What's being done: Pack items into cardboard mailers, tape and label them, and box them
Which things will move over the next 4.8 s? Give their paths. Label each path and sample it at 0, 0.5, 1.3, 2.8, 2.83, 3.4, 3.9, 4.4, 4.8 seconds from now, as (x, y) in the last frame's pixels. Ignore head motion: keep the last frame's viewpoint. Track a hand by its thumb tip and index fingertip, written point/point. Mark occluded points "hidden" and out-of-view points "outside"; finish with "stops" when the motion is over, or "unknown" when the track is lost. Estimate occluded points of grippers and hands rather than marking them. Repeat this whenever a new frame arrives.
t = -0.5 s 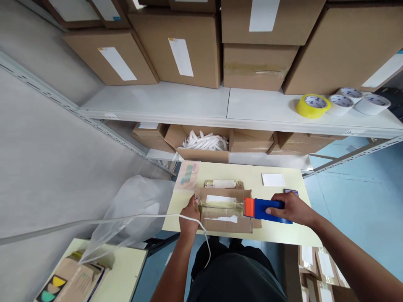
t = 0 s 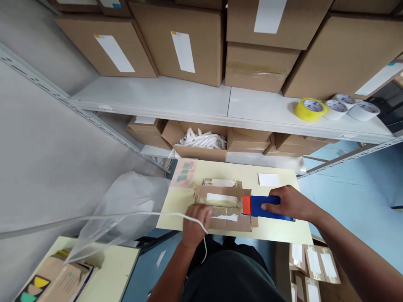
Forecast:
small cardboard box with white labels: (222, 207) (222, 207) (223, 207) (224, 207) (224, 207) (220, 204) (222, 202) (224, 201) (226, 199)
left hand: (210, 211)/(212, 206) (240, 227)/(245, 213) (241, 225)/(245, 214) (247, 235)/(251, 213) (247, 236)/(251, 214) (241, 236)/(239, 214) (226, 226)/(228, 201) (214, 225)/(220, 207) (208, 221)/(218, 186)
right hand: (261, 205)/(277, 208) (259, 202)/(274, 206) (257, 198)/(273, 205) (275, 207)/(282, 209) (276, 207)/(282, 209) (266, 199)/(274, 204) (268, 205)/(275, 209) (269, 210)/(272, 208) (270, 206)/(274, 204)

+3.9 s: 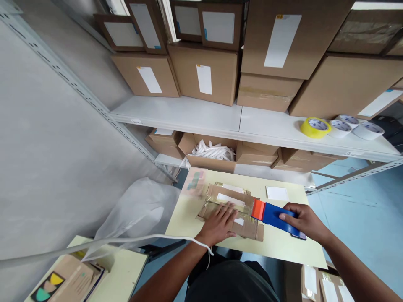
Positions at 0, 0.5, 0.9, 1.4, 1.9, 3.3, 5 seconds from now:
small cardboard box with white labels: (231, 211) (233, 210) (236, 208) (235, 205) (234, 204) (235, 207) (225, 204)
blue and orange tape dispenser: (275, 216) (275, 218) (273, 215) (270, 216) (285, 217) (261, 214) (271, 212)
left hand: (235, 236)/(238, 211) (223, 234)/(230, 215) (218, 230)/(228, 195) (218, 223)/(226, 195) (218, 223)/(224, 195) (217, 222)/(224, 197) (174, 209)/(187, 200)
right hand: (278, 214)/(285, 220) (279, 221)/(282, 220) (280, 216)/(283, 216) (280, 214)/(283, 214) (292, 212)/(300, 216) (276, 215)/(279, 218) (258, 238)/(261, 221)

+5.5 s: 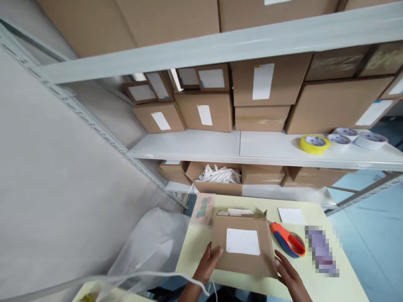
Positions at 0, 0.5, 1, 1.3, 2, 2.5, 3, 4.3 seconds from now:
small cardboard box with white labels: (242, 243) (242, 250) (242, 254) (239, 248) (244, 254) (243, 253) (235, 239) (243, 241)
translucent pink packet with teal items: (203, 208) (203, 208) (203, 208) (203, 208) (203, 208) (203, 208) (202, 208) (239, 228)
left hand: (220, 248)/(218, 238) (208, 245)/(211, 241) (215, 242)/(228, 226) (218, 209)/(217, 200) (218, 210)/(215, 209) (207, 207)/(208, 206) (201, 208)/(194, 204) (229, 230)/(234, 219)
right hand: (271, 260)/(267, 250) (282, 268)/(277, 258) (263, 285)/(253, 264) (263, 293)/(252, 262) (230, 255)/(221, 248) (229, 255)/(221, 251) (226, 226)/(221, 214) (245, 259)/(240, 221)

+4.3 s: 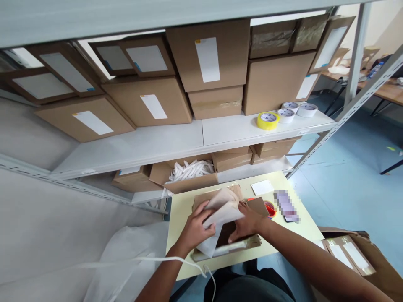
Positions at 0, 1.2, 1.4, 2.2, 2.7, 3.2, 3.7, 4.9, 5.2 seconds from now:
blue and orange tape dispenser: (267, 208) (267, 208) (267, 208) (267, 208) (267, 208) (256, 202) (243, 217) (239, 250) (237, 227)
translucent pink packet with teal items: (219, 216) (225, 227) (225, 227) (225, 227) hidden hidden hidden hidden hidden
left hand: (209, 223)/(212, 210) (209, 206)/(209, 195) (206, 206)/(206, 201) (190, 208)/(199, 211) (201, 230)/(196, 217) (201, 229)/(197, 216) (200, 224)/(205, 212) (188, 248)/(195, 254) (185, 233)/(189, 240)
right hand: (229, 243)/(219, 210) (257, 269)/(250, 252) (251, 244)/(248, 241) (256, 229)/(245, 221) (252, 222)/(252, 206) (263, 210)/(262, 208) (251, 229)/(243, 218) (236, 254)/(240, 250) (229, 229)/(233, 229)

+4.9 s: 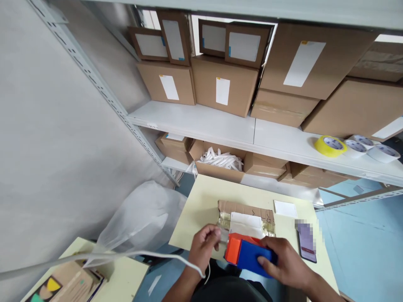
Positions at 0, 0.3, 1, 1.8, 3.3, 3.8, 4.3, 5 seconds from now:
small cardboard box with white labels: (246, 225) (246, 225) (245, 229) (242, 227) (248, 227) (250, 226) (253, 225) (246, 208)
blue and orange tape dispenser: (249, 254) (250, 232) (243, 226) (289, 234) (293, 239) (288, 233) (280, 243) (276, 242)
left hand: (219, 227)/(218, 235) (213, 213)/(212, 220) (215, 220)/(213, 213) (226, 232)/(229, 209) (272, 240)/(278, 227) (277, 242)/(276, 236) (272, 258)/(281, 235) (246, 195)/(243, 186)
right hand: (260, 257)/(262, 256) (256, 231)/(258, 232) (244, 222)/(250, 223) (293, 240)/(301, 240) (297, 243)/(302, 239) (289, 237)/(292, 239) (282, 256)/(278, 248) (278, 257)/(274, 242)

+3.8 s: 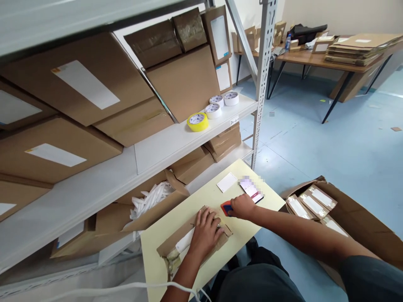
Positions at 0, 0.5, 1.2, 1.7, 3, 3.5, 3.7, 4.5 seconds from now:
small cardboard box with white labels: (192, 243) (193, 240) (192, 224) (197, 226) (183, 237) (185, 230) (185, 230) (179, 238)
blue and orange tape dispenser: (229, 208) (240, 212) (239, 213) (240, 213) (232, 224) (233, 242) (228, 241) (213, 232)
left hand: (222, 228)/(221, 222) (226, 244)/(223, 218) (182, 216)/(179, 208) (176, 221)/(177, 221) (166, 229)/(163, 224) (219, 224)/(220, 234) (211, 222)/(212, 232) (200, 210)/(198, 208)
right hand: (229, 212)/(235, 209) (245, 221)/(241, 218) (246, 223)/(238, 215) (246, 223)/(239, 216) (241, 236)/(237, 228) (245, 257)/(240, 246) (235, 246)/(237, 247) (214, 225)/(216, 232)

